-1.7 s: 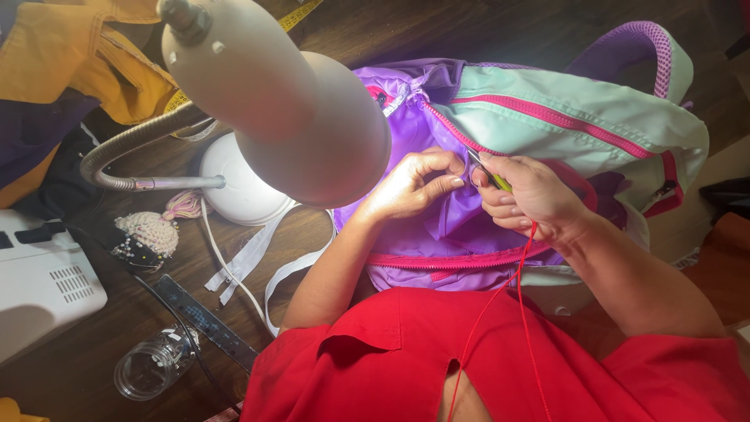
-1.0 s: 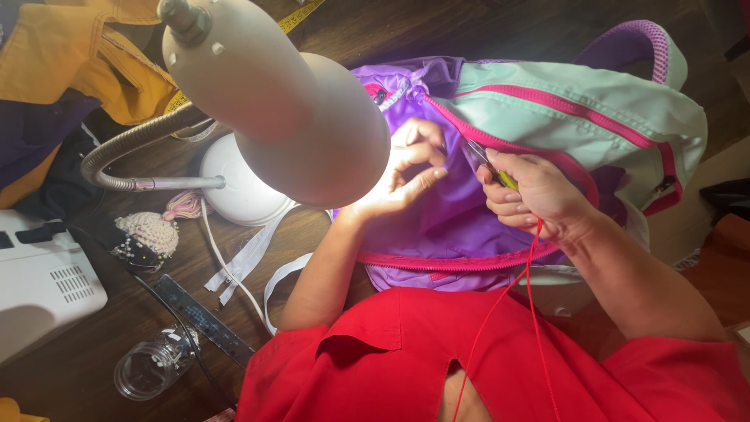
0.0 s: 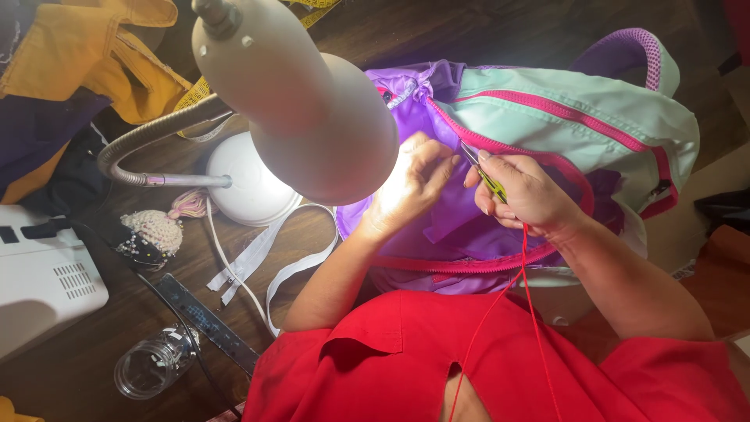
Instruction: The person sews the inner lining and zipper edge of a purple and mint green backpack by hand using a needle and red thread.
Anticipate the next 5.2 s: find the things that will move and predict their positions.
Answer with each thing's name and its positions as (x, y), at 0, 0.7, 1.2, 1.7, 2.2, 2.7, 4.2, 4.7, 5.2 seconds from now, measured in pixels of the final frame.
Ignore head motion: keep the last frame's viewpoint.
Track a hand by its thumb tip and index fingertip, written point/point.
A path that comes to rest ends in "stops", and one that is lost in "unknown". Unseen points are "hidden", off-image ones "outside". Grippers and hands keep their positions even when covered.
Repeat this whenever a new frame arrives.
yellow-green thread snips on red cord: (486, 178) (482, 169) (478, 163) (478, 159) (477, 156) (476, 154) (465, 143) (464, 144) (500, 123)
left hand: (452, 161)/(449, 158) (457, 162)/(449, 164) (455, 162)/(446, 169) (456, 166)/(445, 172) (454, 168)/(443, 173) (452, 170)/(442, 175) (443, 182)/(435, 186) (443, 183)/(431, 187) (442, 188)/(430, 191)
right hand: (482, 151)/(469, 179) (475, 141)/(465, 172) (469, 140)/(465, 168) (467, 136)/(467, 169) (465, 130)/(465, 166) (464, 129)/(462, 163) (449, 116)/(452, 150) (450, 122)/(456, 152) (463, 136)/(492, 113)

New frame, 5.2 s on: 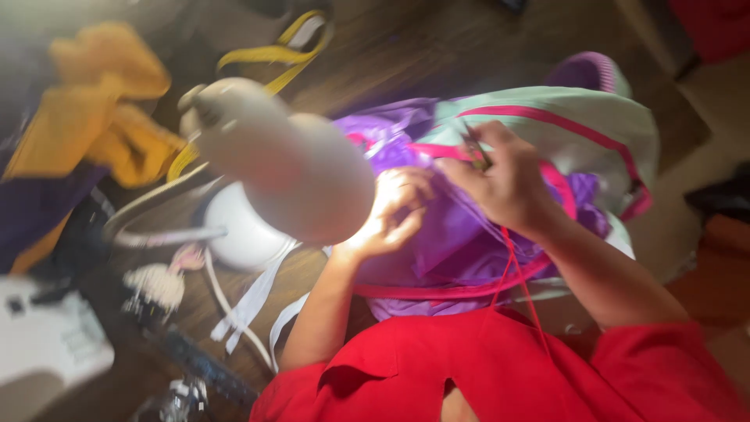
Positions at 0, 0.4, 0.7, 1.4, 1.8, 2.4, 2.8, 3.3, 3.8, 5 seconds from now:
yellow-green thread snips on red cord: (475, 148) (418, 165) (418, 170) (421, 170) (419, 166) (418, 165) (419, 164) (424, 174) (421, 173) (436, 145)
left hand: (428, 213)/(417, 217) (398, 174)/(389, 174) (383, 181)/(390, 181) (323, 197)/(328, 195) (318, 225)/(320, 223) (321, 227)/(321, 226) (324, 227)/(322, 227) (331, 223)/(326, 223) (338, 218)/(333, 218) (400, 158)/(396, 160)
right hand: (443, 163)/(466, 139) (420, 171)/(426, 164) (424, 177)/(427, 170) (430, 160)/(425, 191) (422, 153)/(416, 183) (419, 153)/(417, 182) (419, 154)/(418, 181) (410, 153)/(415, 177) (409, 155)/(414, 180) (420, 151)/(420, 147)

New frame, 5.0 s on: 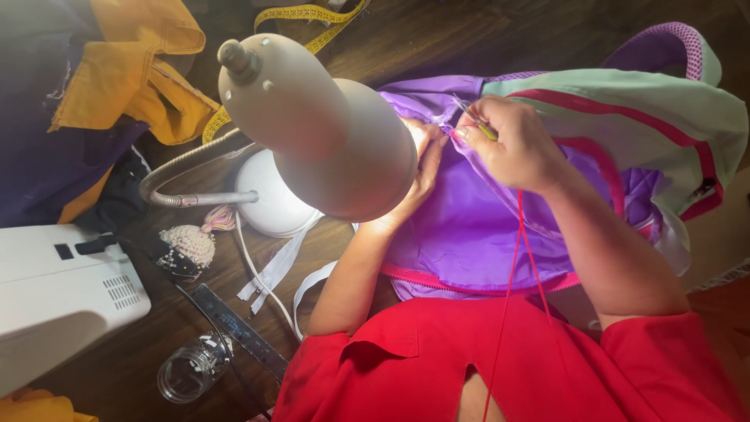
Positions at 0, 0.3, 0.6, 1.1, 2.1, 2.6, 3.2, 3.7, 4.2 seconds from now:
purple and mint green backpack: (551, 173) (553, 173) (549, 171) (542, 167) (528, 168) (544, 173) (520, 178) (532, 178) (523, 179)
yellow-green thread snips on red cord: (480, 123) (481, 118) (528, 127) (507, 273) (536, 271) (588, 182) (570, 218) (552, 276) (549, 223)
left hand: (442, 136)/(437, 137) (445, 136)/(440, 138) (423, 138)/(420, 144) (410, 122)/(407, 128) (559, 170)/(551, 166) (541, 180)/(534, 182) (521, 196)/(513, 207) (521, 189)/(517, 195) (507, 186)/(516, 189)
right hand: (461, 129)/(463, 125) (461, 126)/(458, 124) (499, 146)/(511, 122) (493, 273)/(486, 263) (509, 266)/(514, 248) (545, 163)/(541, 192) (531, 201)/(553, 189) (567, 267)/(525, 279) (553, 196)/(541, 244)

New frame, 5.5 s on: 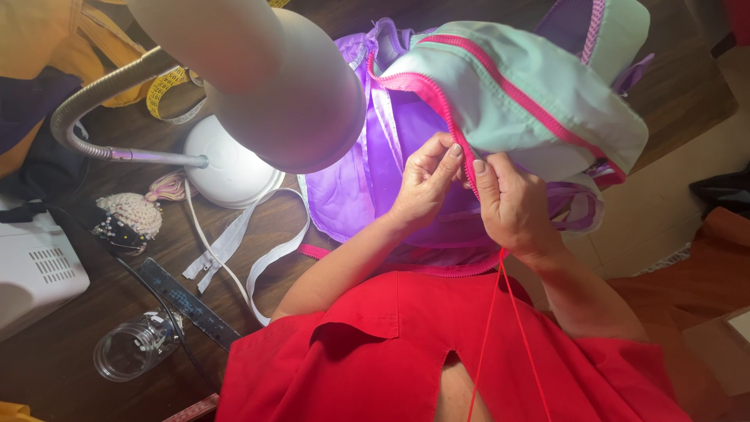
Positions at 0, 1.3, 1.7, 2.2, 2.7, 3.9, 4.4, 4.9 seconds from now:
yellow-green thread snips on red cord: (492, 182) (493, 164) (497, 165) (495, 164) (491, 163) (489, 166) (481, 164) (498, 184)
left hand: (458, 149)/(471, 152) (462, 152)/(475, 159) (463, 154)/(475, 161) (465, 157)/(477, 164) (465, 160)/(473, 167) (454, 157)/(455, 174) (461, 162)/(461, 178) (446, 172)/(443, 183)
right hand: (481, 165)/(480, 173) (491, 143)/(488, 193) (505, 151)/(490, 188) (492, 141)/(481, 180) (491, 137)/(479, 174) (495, 143)/(481, 182) (483, 143)/(473, 180) (470, 185)/(477, 188)

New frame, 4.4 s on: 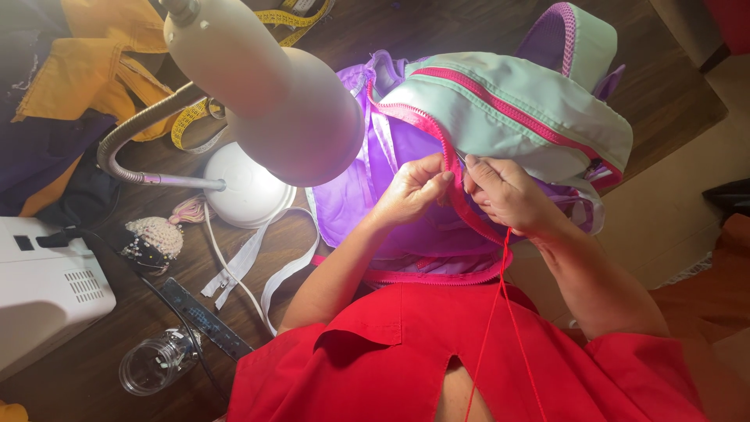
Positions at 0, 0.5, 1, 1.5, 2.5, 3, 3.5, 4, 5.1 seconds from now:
purple and mint green backpack: (465, 158) (467, 160) (480, 163) (474, 162) (459, 157) (457, 156) (456, 157) (458, 157) (478, 176)
yellow-green thread snips on red cord: (471, 173) (489, 191) (469, 223) (478, 210) (474, 177) (470, 174) (466, 172) (461, 171) (459, 201)
left hand: (453, 173)/(454, 188) (440, 182)/(438, 194) (438, 180)/(438, 172) (445, 163)/(442, 166) (447, 168)/(445, 169) (446, 171)/(444, 172) (445, 175)/(445, 172) (440, 181)/(442, 176) (434, 206)/(426, 203)
right hand: (472, 154)/(466, 189) (462, 193)/(470, 196) (450, 211)/(456, 213) (450, 207)/(458, 190) (472, 158)/(480, 204) (462, 158)/(466, 194) (462, 155)/(462, 196) (454, 155)/(461, 193) (464, 186)/(456, 186)

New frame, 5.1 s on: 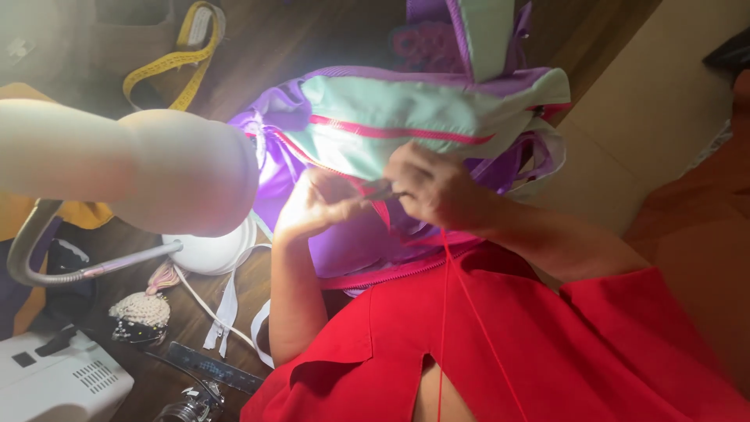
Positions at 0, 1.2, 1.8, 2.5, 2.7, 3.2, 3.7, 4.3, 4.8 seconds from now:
purple and mint green backpack: (404, 158) (408, 140) (413, 143) stops
yellow-green thread snips on red cord: (393, 191) (434, 162) (408, 161) (402, 165) (400, 164) (405, 163) (401, 165) (404, 172) (401, 166)
left hand: (373, 203)/(365, 202) (383, 163)/(380, 164) (393, 173)/(388, 151) (390, 173)/(387, 148) (389, 173)/(387, 149) (395, 171)/(392, 151) (394, 173)/(395, 153) (388, 174)/(389, 148) (389, 175)/(389, 147)
right hand: (393, 174)/(384, 177) (419, 178)/(416, 153) (412, 155)/(415, 182) (404, 160)/(403, 186) (400, 160)/(401, 185) (402, 160)/(407, 185) (397, 162)/(399, 185) stops

